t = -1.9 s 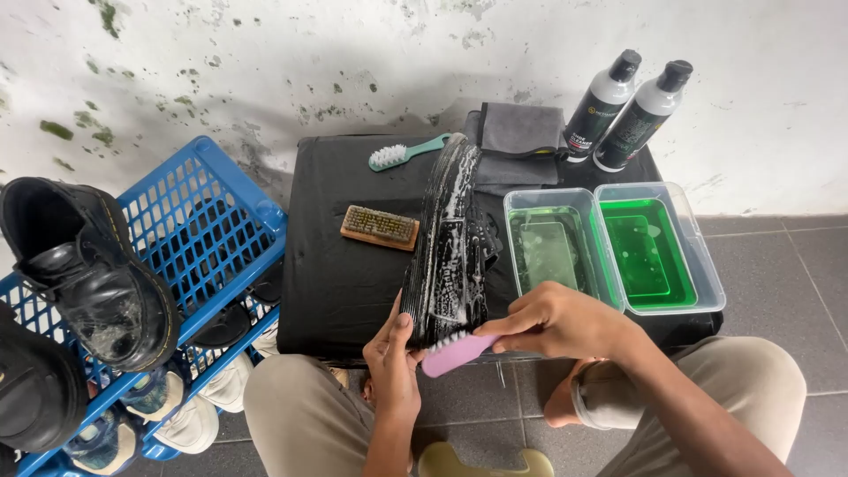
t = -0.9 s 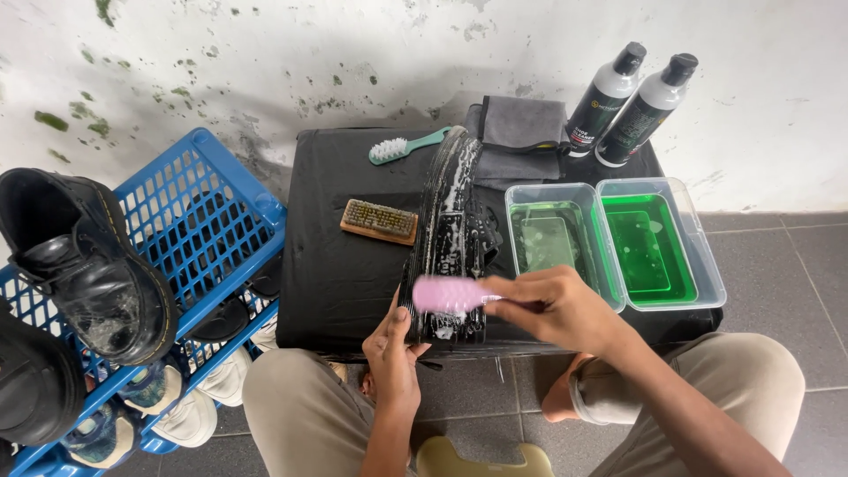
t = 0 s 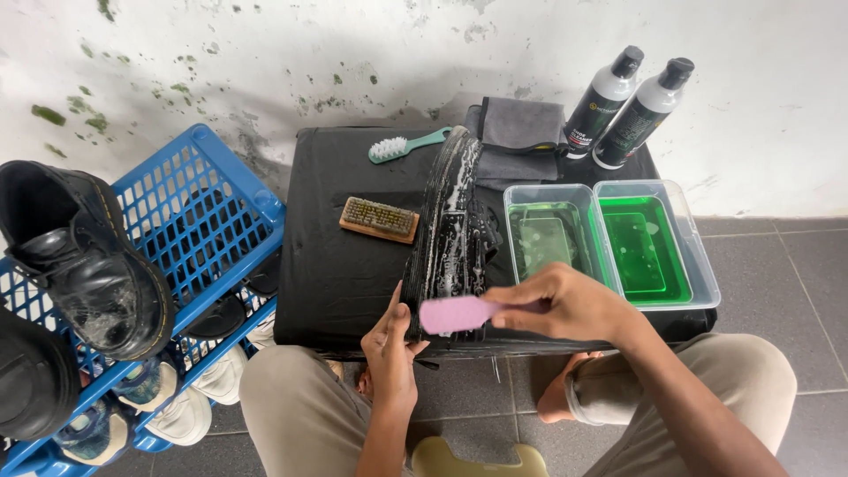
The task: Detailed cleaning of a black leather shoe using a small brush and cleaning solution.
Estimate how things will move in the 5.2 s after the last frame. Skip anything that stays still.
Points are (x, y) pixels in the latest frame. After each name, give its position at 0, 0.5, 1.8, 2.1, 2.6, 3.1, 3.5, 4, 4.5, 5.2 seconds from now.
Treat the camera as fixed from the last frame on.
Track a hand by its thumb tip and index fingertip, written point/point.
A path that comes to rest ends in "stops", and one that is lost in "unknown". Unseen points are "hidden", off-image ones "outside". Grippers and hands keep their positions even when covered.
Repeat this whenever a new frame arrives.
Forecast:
pink scrub brush: (480, 311) (487, 271) (508, 234) (508, 235) (502, 214) (502, 209) (490, 239) (486, 264) (480, 284) (478, 282)
right hand: (497, 327)/(479, 307) (503, 290)/(494, 267) (523, 256)/(517, 231) (521, 252)/(513, 228) (514, 234)/(519, 212) (514, 235)/(515, 213) (505, 263)/(496, 232) (500, 287)/(487, 258) (494, 304)/(478, 279) (494, 302)/(477, 271)

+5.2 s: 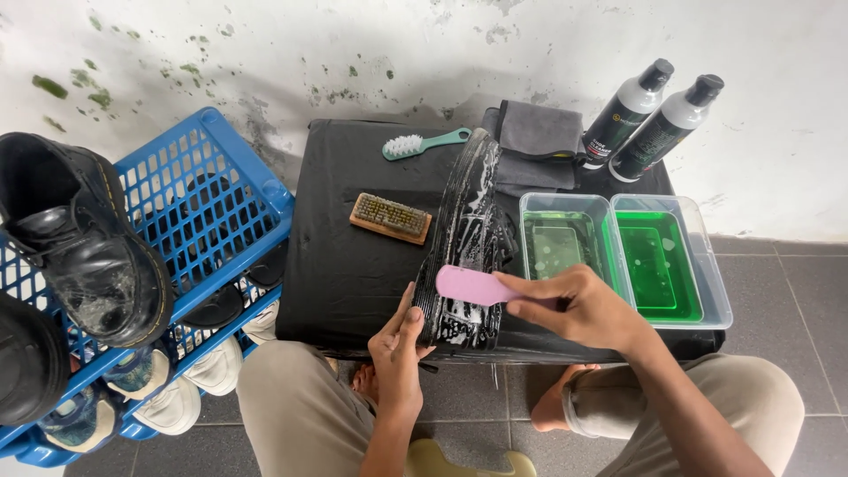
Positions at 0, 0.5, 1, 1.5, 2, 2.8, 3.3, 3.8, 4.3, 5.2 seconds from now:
pink scrub brush: (496, 290) (513, 243) (504, 256) (512, 223) (489, 323) (512, 156) (478, 306) (485, 259) (482, 267) (488, 269)
right hand: (511, 312)/(494, 279) (527, 270)/(523, 239) (520, 279)/(510, 255) (525, 245)/(519, 219) (507, 340)/(488, 316) (522, 171)/(520, 196) (497, 328)/(481, 296) (503, 278)/(494, 254) (502, 293)/(497, 264) (506, 290)/(502, 265)

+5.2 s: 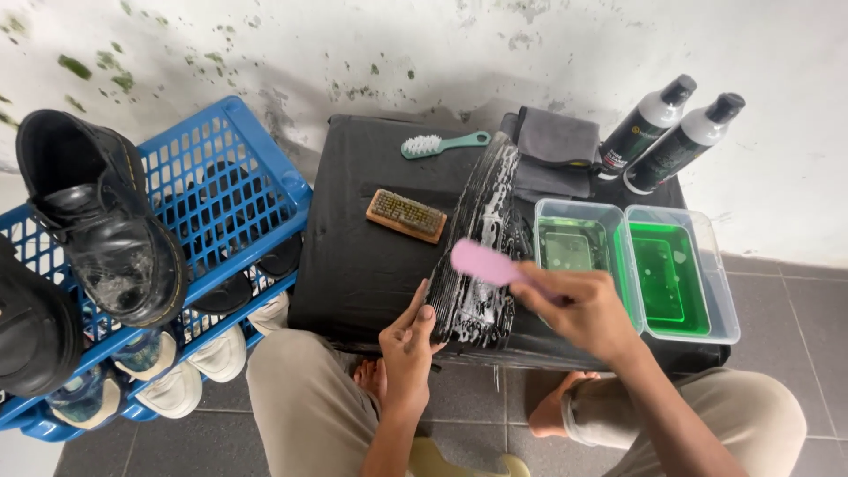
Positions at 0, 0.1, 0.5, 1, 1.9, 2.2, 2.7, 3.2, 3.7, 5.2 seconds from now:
pink scrub brush: (505, 270) (511, 258) (521, 272) (519, 309) (525, 265) (520, 261) (532, 248) (524, 278) (532, 280) (528, 270)
right hand: (522, 292)/(519, 267) (525, 282)/(526, 256) (539, 292)/(532, 270) (539, 330)/(523, 300) (540, 284)/(522, 276) (534, 277)/(521, 264) (546, 270)/(531, 258) (537, 294)/(521, 286) (544, 294)/(530, 283) (541, 283)/(529, 276)

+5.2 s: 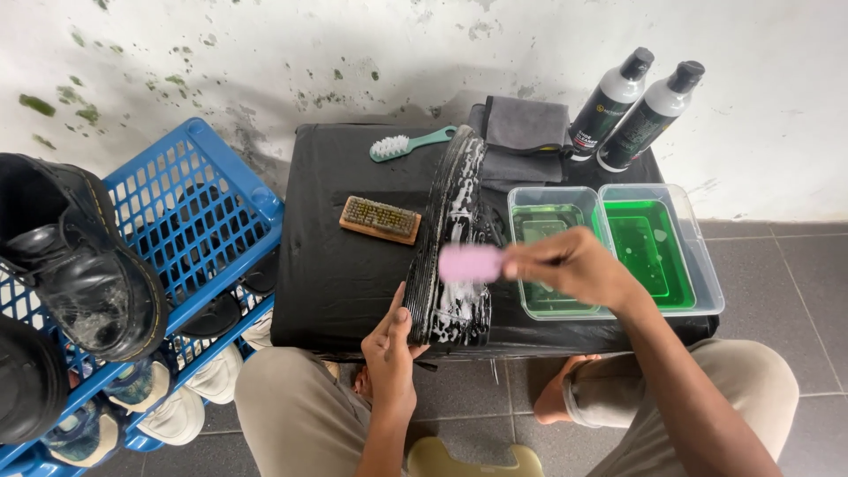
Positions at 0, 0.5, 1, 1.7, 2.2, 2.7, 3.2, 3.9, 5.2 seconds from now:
pink scrub brush: (497, 264) (504, 290) (503, 326) (495, 211) (491, 288) (488, 198) (491, 235) (488, 237) (492, 255)
right hand: (511, 276)/(500, 270) (523, 301)/(507, 295) (520, 329)/(504, 321) (509, 217)/(503, 206) (506, 300)/(495, 276) (499, 210)/(489, 200) (505, 249)/(496, 231) (502, 252)/(496, 228) (506, 274)/(494, 249)

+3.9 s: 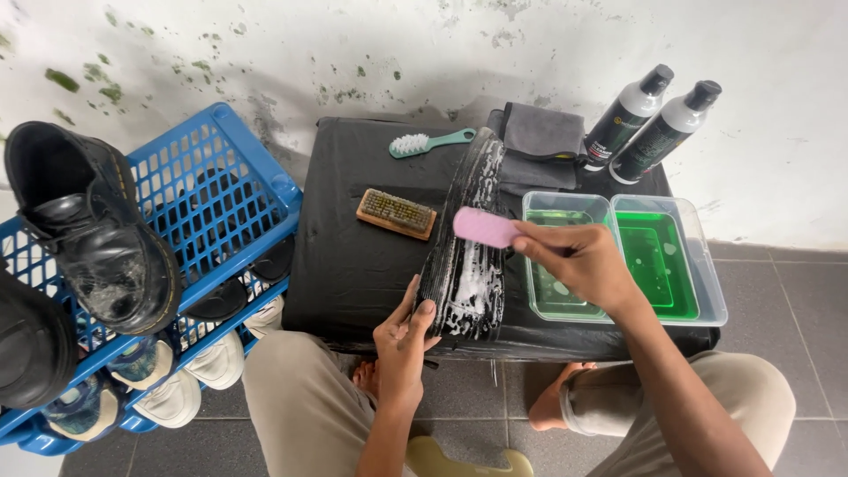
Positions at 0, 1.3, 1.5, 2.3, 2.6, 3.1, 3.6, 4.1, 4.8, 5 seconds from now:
pink scrub brush: (507, 233) (510, 251) (501, 292) (522, 237) (521, 261) (520, 215) (512, 235) (508, 250) (501, 262) (500, 265)
right hand: (521, 248)/(515, 225) (523, 270)/(512, 246) (516, 306)/(500, 287) (537, 251)/(523, 240) (533, 270)/(520, 260) (532, 225)/(520, 209) (525, 240)/(511, 241) (519, 258)/(504, 255) (512, 271)/(499, 263) (512, 273)/(500, 268)

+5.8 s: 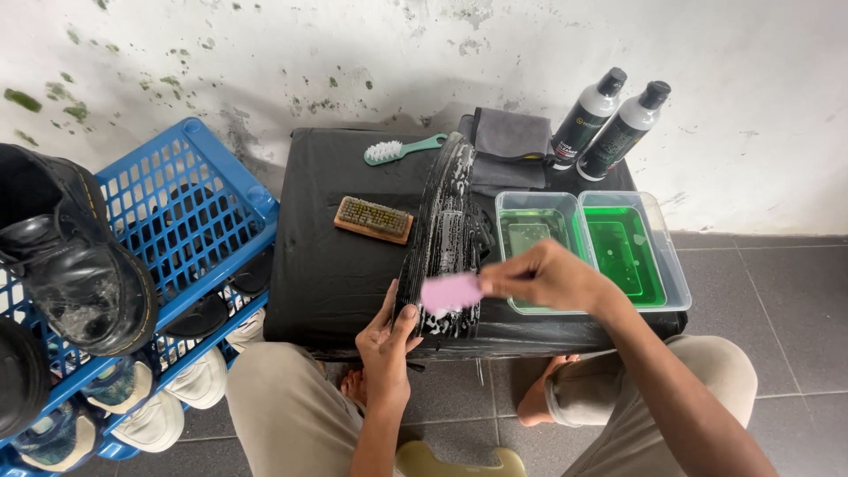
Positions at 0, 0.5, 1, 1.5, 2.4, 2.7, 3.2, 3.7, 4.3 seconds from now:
soapy black leather shoe: (444, 237) (442, 238) (442, 238) (443, 238) (442, 240) (443, 238) (444, 238) (424, 232) (438, 223)
pink scrub brush: (476, 288) (472, 305) (472, 299) (477, 278) (485, 224) (481, 229) (481, 232) (561, 255) (566, 264)
left hand: (411, 308)/(394, 284) (411, 309)/(396, 284) (410, 309)/(393, 285) (410, 309)/(393, 284) (409, 308)/(393, 285) (409, 309)/(393, 284) (408, 307)/(395, 285) (375, 297)/(401, 294) (463, 280)/(390, 274)
right hand: (488, 292)/(479, 293) (481, 312)/(469, 311) (482, 304)/(472, 302) (481, 280)/(520, 302) (488, 231)/(526, 258) (485, 234)/(517, 267) (488, 239)/(514, 270) (568, 269)/(578, 289) (574, 282)/(581, 286)

